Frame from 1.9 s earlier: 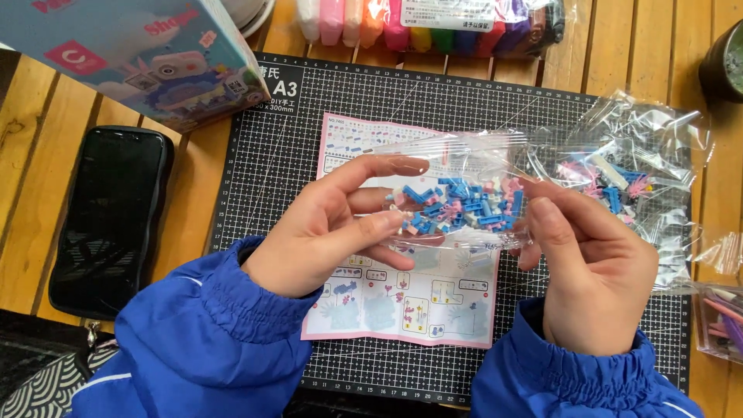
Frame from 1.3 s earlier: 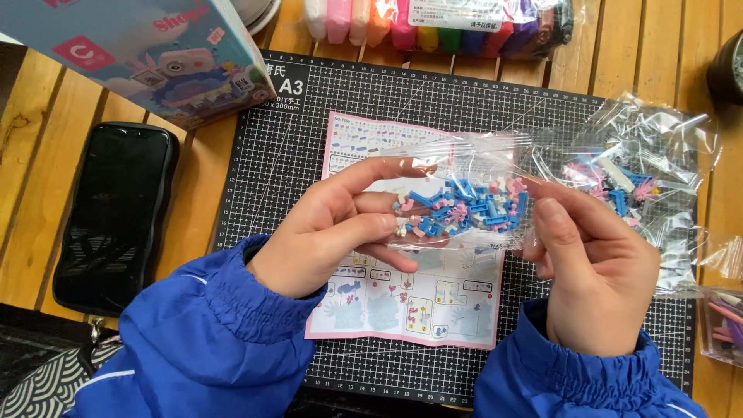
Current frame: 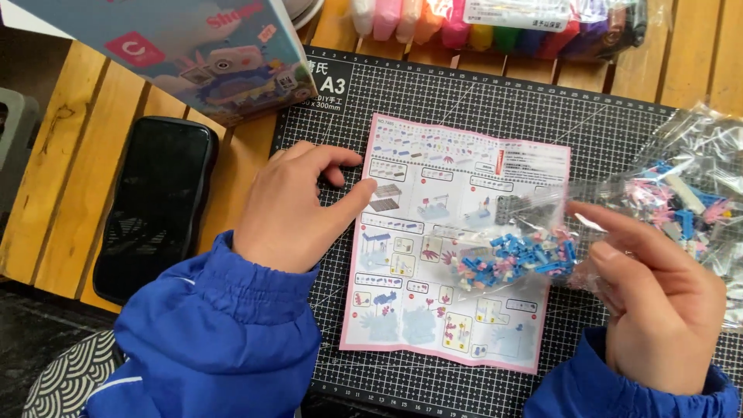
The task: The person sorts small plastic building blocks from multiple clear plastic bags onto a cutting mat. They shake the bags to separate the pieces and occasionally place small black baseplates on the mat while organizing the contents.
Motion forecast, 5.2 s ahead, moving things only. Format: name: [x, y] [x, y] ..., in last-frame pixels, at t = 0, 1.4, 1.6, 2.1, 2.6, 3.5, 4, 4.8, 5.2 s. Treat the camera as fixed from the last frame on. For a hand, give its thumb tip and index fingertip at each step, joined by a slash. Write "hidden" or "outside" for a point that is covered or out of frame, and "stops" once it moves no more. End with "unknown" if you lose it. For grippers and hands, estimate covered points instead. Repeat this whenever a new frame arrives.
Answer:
small clear bag of blue, pink and white blocks: [522, 250] [510, 247] [508, 247] [513, 199] [517, 198] [417, 142] [353, 131] [336, 145] [336, 145]
large clear bag of mixed-color blocks: [685, 197] [685, 197] [685, 197] [685, 197] [685, 197] [685, 197] [685, 197] [727, 215] [706, 206]
left hand: [370, 185]/[359, 162] [361, 177]/[349, 145] [399, 185]/[392, 143] [437, 220]/[445, 196] [453, 241]/[443, 225] [382, 186]/[369, 164] [322, 158]/[309, 141] [287, 148]/[285, 123] [293, 148]/[283, 122]
right hand: [597, 242]/[587, 201] [587, 240]/[579, 199] [583, 243]/[572, 197] [610, 250]/[585, 185] [568, 248]/[561, 250] [733, 221]/[729, 215] [698, 233]/outside outside outside

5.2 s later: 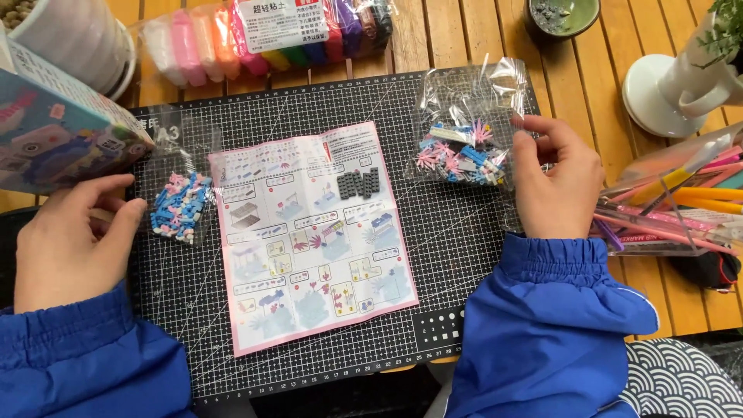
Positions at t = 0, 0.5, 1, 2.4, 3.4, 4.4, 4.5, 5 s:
large clear bag of mixed-color blocks: [467, 134] [457, 127] [388, 141] [323, 171] [341, 192] [345, 195] stops
left hand: [138, 199]/[125, 179] [133, 190]/[116, 170] [226, 211]/[231, 195] [306, 252]/[315, 246] [268, 220]/[277, 212] [268, 227]/[275, 226] [269, 226]/[278, 227] [277, 224]/[285, 222]
right hand: [524, 136]/[515, 122] [520, 126]/[517, 123] [469, 135]/[470, 130] [358, 291]/[364, 133] [389, 195]/[364, 138] [384, 200]/[366, 145] [389, 199]/[375, 144] [362, 232]/[374, 138]

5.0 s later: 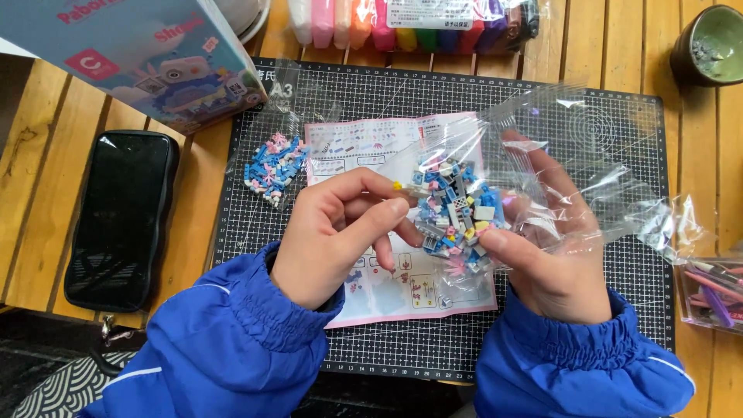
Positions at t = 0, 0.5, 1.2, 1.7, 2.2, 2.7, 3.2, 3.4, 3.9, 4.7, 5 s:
large clear bag of mixed-color blocks: [482, 197] [467, 215] [471, 196] [468, 198] [458, 198] [458, 196] [459, 197] [465, 195] [472, 193] [440, 212] [441, 216]
left hand: [403, 207]/[405, 206] [428, 228]/[418, 223] [424, 224]/[411, 212] [418, 231]/[400, 212] [424, 230]/[415, 215] [424, 221]/[412, 216] [404, 205]/[418, 210] [412, 211]/[425, 208] [432, 239]/[440, 211] [399, 215]/[376, 226] [399, 216]/[359, 160]
right hand: [485, 237]/[514, 144] [466, 254]/[486, 157] [452, 242]/[455, 237] [453, 244]/[450, 243] [446, 243]/[441, 221] [471, 224]/[460, 204] [474, 226]/[459, 198] [451, 249]/[453, 211] [452, 244]/[455, 214] [567, 199]/[534, 185] [550, 208]/[545, 157]

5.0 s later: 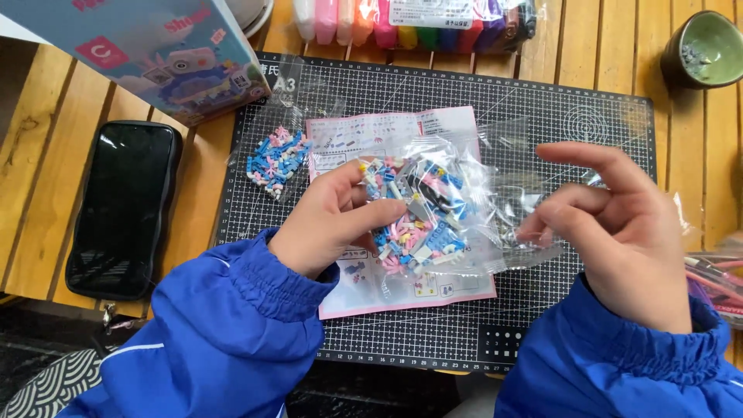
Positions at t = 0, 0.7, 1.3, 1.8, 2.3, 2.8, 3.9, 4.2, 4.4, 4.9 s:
large clear bag of mixed-color blocks: [439, 209] [440, 203] [430, 223] [409, 199] [405, 221] [419, 210] [414, 204] [415, 206] [415, 206] [399, 184]
left hand: [399, 208]/[359, 155] [402, 204]/[397, 156] [386, 206]/[362, 148] [368, 184]/[365, 136] [377, 194]/[390, 154] [385, 215]/[389, 144] [381, 204]/[382, 132] [388, 209]/[380, 127] [388, 211]/[383, 126] [362, 190]/[360, 109]
right hand: [544, 201]/[540, 152] [525, 184]/[564, 135] [523, 210]/[566, 194] [471, 192]/[461, 174] [447, 226]/[405, 212] [436, 213]/[412, 199] [418, 210]/[426, 230] [410, 208]/[413, 196] [406, 213]/[432, 222] [443, 205]/[452, 190]

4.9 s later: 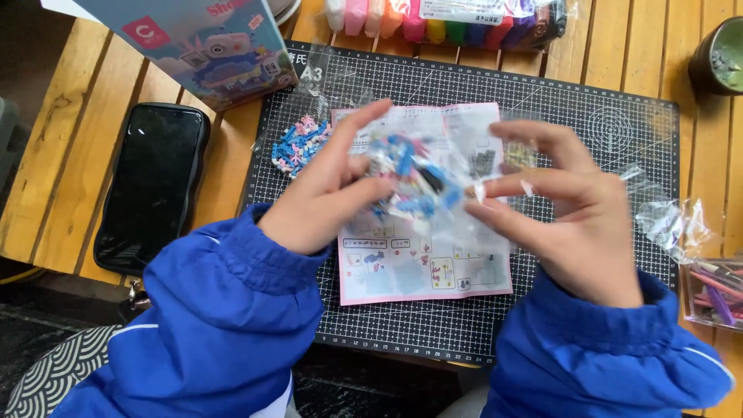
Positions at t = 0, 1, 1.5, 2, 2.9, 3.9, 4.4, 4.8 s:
large clear bag of mixed-color blocks: [427, 180] [361, 114] [434, 162] [437, 171] [451, 208] [448, 205] stops
tiny dark building plate: [471, 193] [471, 172] hidden hidden hidden hidden hidden hidden
left hand: [390, 184]/[391, 103] [321, 132]/[307, 64] [390, 180]/[374, 81] [373, 175]/[385, 86] [394, 203]/[416, 112] [399, 186]/[424, 130] [399, 185]/[423, 131] [398, 182]/[423, 124]
right hand: [472, 203]/[482, 188] [478, 181]/[478, 169] [536, 176]/[531, 158] [536, 191]/[561, 179] [489, 226]/[467, 224] [495, 215]/[468, 174] [494, 213]/[464, 226] [491, 212]/[465, 169]

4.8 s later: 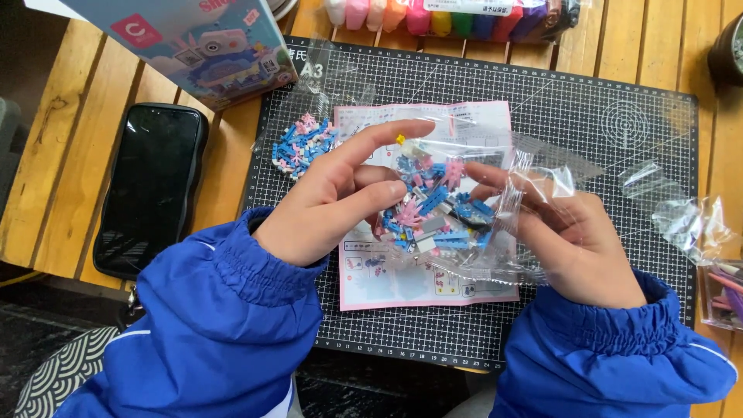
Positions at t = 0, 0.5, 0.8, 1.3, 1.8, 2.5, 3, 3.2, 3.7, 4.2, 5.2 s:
large clear bag of mixed-color blocks: [450, 207] [448, 209] [449, 210] [454, 208] [454, 206] [447, 205] [448, 202] [446, 204] [434, 215] [431, 213] [419, 194]
left hand: [401, 185]/[427, 122] [402, 185]/[427, 125] [403, 184]/[427, 123] [415, 207]/[427, 123] [417, 204]/[428, 122] [415, 201]/[426, 122] [415, 200]/[426, 125] [414, 199]/[426, 128] [411, 199]/[430, 152] [406, 198]/[427, 149] [381, 180]/[405, 135]
right hand: [499, 214]/[472, 169] [507, 211]/[466, 218] [502, 216]/[473, 166] [498, 213]/[468, 172] [501, 209]/[480, 172] [485, 212]/[467, 199] [478, 213]/[468, 188] [489, 213]/[463, 182] [462, 214]/[452, 198] [453, 214]/[450, 200] [475, 193]/[478, 193]

